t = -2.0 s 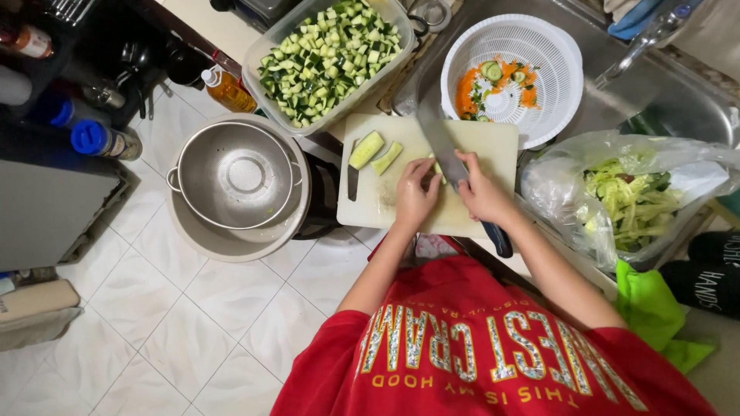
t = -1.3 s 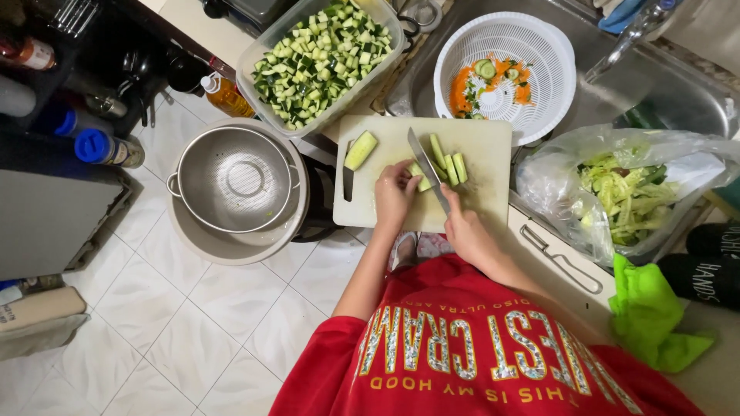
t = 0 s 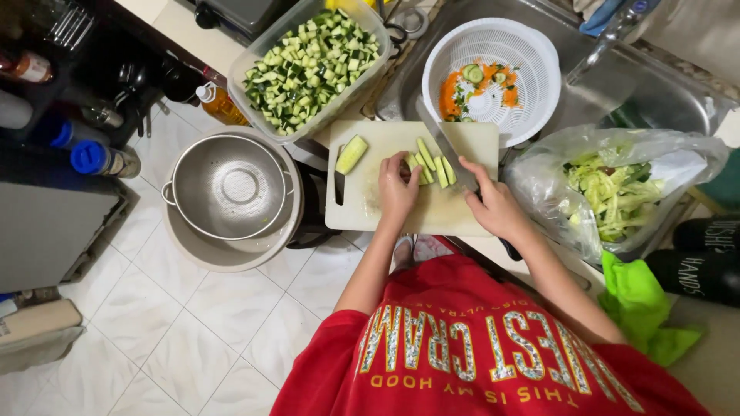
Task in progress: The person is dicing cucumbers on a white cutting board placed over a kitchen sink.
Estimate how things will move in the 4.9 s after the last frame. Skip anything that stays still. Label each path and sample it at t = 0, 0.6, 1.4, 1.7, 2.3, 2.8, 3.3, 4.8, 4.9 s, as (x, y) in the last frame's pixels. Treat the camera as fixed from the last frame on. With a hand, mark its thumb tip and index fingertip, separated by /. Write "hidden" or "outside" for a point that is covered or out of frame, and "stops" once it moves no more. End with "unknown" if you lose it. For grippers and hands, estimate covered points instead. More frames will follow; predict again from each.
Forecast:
large kitchen knife with dark handle: (449, 153) (491, 151) (480, 156) (470, 159) (458, 161) (469, 169) (452, 169) (431, 163) (430, 162)
bunch of cucumber strips and pieces: (430, 166) (448, 159) (437, 165) (432, 173) (432, 177) (428, 176) (422, 181) (424, 173) (424, 173)
left hand: (419, 169)/(405, 154) (462, 173)/(453, 152) (455, 181)/(440, 175) (429, 174)/(422, 174) (442, 171)/(445, 156) (429, 175)/(419, 148) (433, 200)/(416, 158) (419, 183)/(415, 154) (420, 183)/(415, 154)
right hand: (466, 193)/(457, 159) (500, 201)/(500, 172) (495, 205)/(499, 176) (487, 207)/(494, 174) (478, 206)/(484, 172) (477, 211)/(480, 198) (468, 212)/(467, 203) (442, 205)/(441, 176) (440, 203)/(439, 170)

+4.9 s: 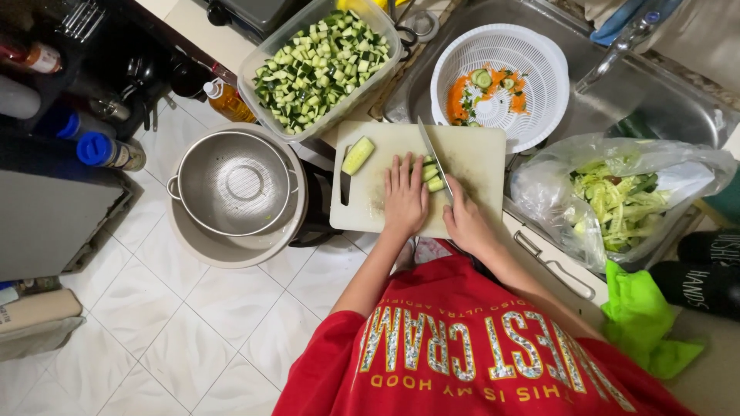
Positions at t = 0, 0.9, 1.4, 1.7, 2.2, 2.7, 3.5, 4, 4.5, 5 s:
large kitchen knife with dark handle: (437, 165) (432, 163) (425, 157) (431, 162) (420, 163) (422, 160) (409, 160) (424, 165) (438, 172) (456, 189)
bunch of cucumber strips and pieces: (430, 176) (428, 176) (428, 176) (426, 175) (424, 165) (418, 176) (419, 162) (418, 177) (421, 169) (421, 169)
left hand: (426, 185)/(421, 156) (429, 183)/(418, 159) (430, 185)/(418, 160) (424, 187)/(413, 159) (425, 186)/(411, 162) (412, 188)/(402, 161) (418, 188)/(404, 162) (410, 193)/(403, 163) (421, 200)/(414, 189) (422, 197)/(424, 187)
right hand: (445, 207)/(445, 173) (452, 214)/(444, 186) (444, 192)/(436, 166) (454, 203)/(444, 175) (444, 210)/(434, 184) (444, 201)/(435, 175) (431, 204)/(422, 174) (443, 208)/(437, 179) (455, 221)/(451, 194) (477, 235)/(471, 210)

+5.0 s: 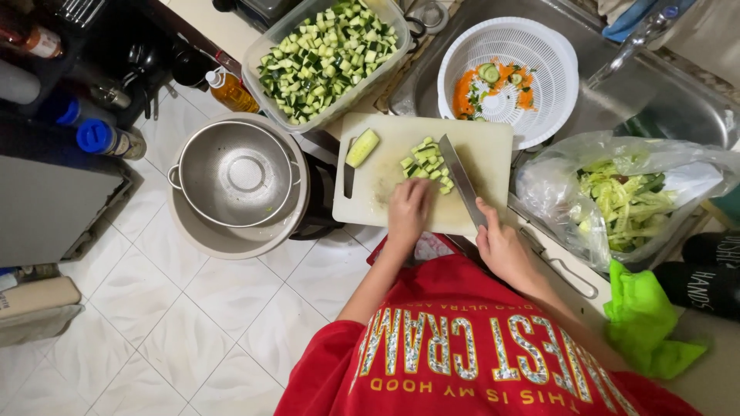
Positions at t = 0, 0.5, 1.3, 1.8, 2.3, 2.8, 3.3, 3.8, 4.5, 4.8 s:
large kitchen knife with dark handle: (462, 185) (462, 204) (449, 214) (475, 206) (467, 224) (481, 209) (462, 208) (453, 199) (452, 206) (449, 207)
left hand: (427, 193)/(429, 182) (425, 195)/(428, 190) (427, 197)/(428, 194) (442, 183)/(434, 175) (438, 187)/(431, 179) (443, 178)/(434, 171) (438, 194)/(431, 185) (439, 195)/(432, 185) (419, 189)/(415, 184) (414, 207)/(415, 193)
right hand: (482, 233)/(477, 207) (488, 257)/(479, 231) (473, 268)/(471, 251) (494, 262)/(487, 235) (496, 276)/(490, 251) (500, 263)/(494, 236) (486, 262)/(477, 235) (477, 251)/(470, 228) (476, 256)/(467, 230) (476, 258)/(466, 231)

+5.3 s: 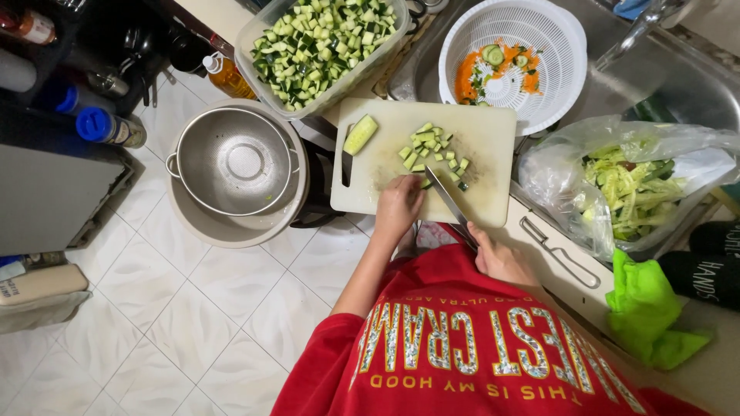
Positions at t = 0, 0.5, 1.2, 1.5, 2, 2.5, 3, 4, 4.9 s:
large kitchen knife with dark handle: (449, 202) (447, 204) (447, 202) (441, 202) (450, 191) (435, 196) (446, 196) (431, 190) (406, 170)
pale green cucumber chunk: (361, 134) (361, 134) (361, 134) (361, 134) (361, 134) (361, 134) (361, 134) (361, 134) (392, 162)
left hand: (424, 193)/(420, 182) (423, 192)/(420, 181) (426, 189)/(423, 181) (427, 189)/(420, 183) (413, 163)/(408, 153) (414, 187)/(411, 180) (421, 181)/(416, 175) (409, 178)/(406, 176) (389, 170)/(376, 148)
right hand: (483, 259)/(473, 232) (478, 260)/(469, 237) (474, 261)/(465, 235) (470, 257)/(462, 229) (471, 243)/(463, 215) (461, 248)/(454, 227) (468, 247)/(462, 220) (452, 241)/(450, 221) (434, 221)/(422, 194)

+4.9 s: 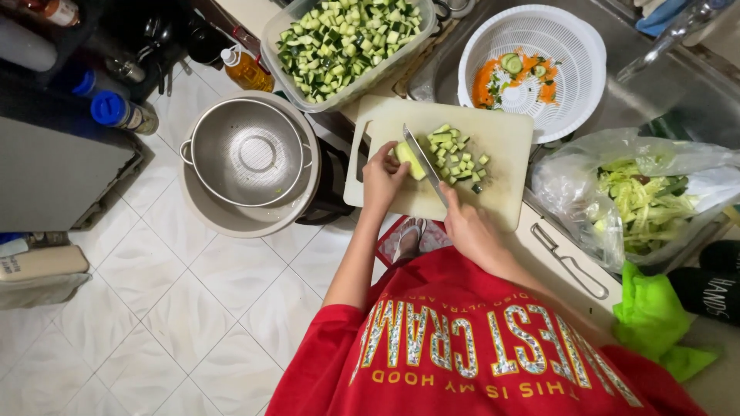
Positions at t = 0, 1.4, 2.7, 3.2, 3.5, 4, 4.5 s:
large kitchen knife with dark handle: (425, 166) (443, 136) (410, 162) stops
bunch of cucumber strips and pieces: (456, 155) (437, 159) (448, 155) stops
left hand: (407, 167)/(395, 144) (417, 165)/(398, 138) (408, 174)/(400, 158) (407, 175)/(393, 156) (406, 175)/(397, 158) (405, 174)/(395, 159) (404, 179)/(392, 162)
right hand: (450, 218)/(440, 191) (459, 181)/(460, 149) (439, 214)/(426, 187) (443, 210)/(431, 181) (436, 212)/(423, 182) (441, 213)/(429, 185) (435, 207)/(424, 177)

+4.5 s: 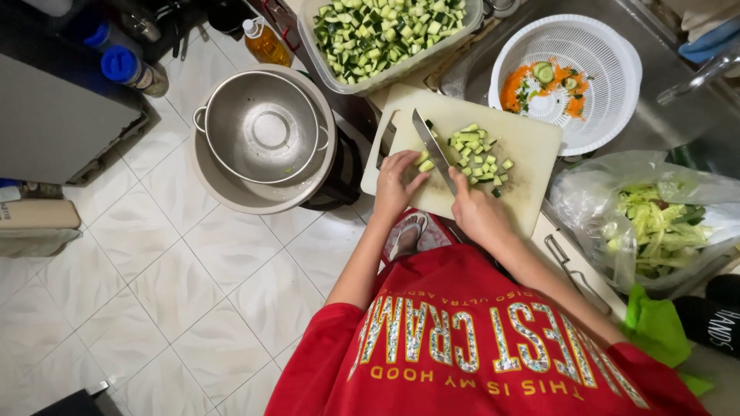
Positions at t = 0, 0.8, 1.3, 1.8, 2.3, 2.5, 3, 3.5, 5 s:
large kitchen knife with dark handle: (436, 154) (480, 174) (534, 206) (520, 166) (494, 158) (485, 156) (484, 147) outside (501, 193)
bunch of cucumber strips and pieces: (478, 156) (480, 152) (484, 153) (489, 163) (485, 153) (483, 153) (484, 150) (400, 1) hidden
pale green cucumber chunk: (424, 162) (453, 164) hidden hidden hidden hidden hidden hidden hidden
left hand: (430, 174)/(419, 155) (435, 157)/(435, 151) (483, 153)/(470, 138) (499, 202)/(498, 128) (511, 185)/(505, 126) (505, 162)/(493, 128) (502, 151)/(495, 139) outside (477, 187)/(479, 167)
right hand: (459, 206)/(452, 174) (512, 235)/(503, 202) (558, 270)/(566, 241) (513, 215)/(523, 205) (499, 200)/(503, 187) (491, 198)/(493, 185) (495, 192)/(493, 177) (433, 19)/(434, 6) (525, 235)/(522, 214)

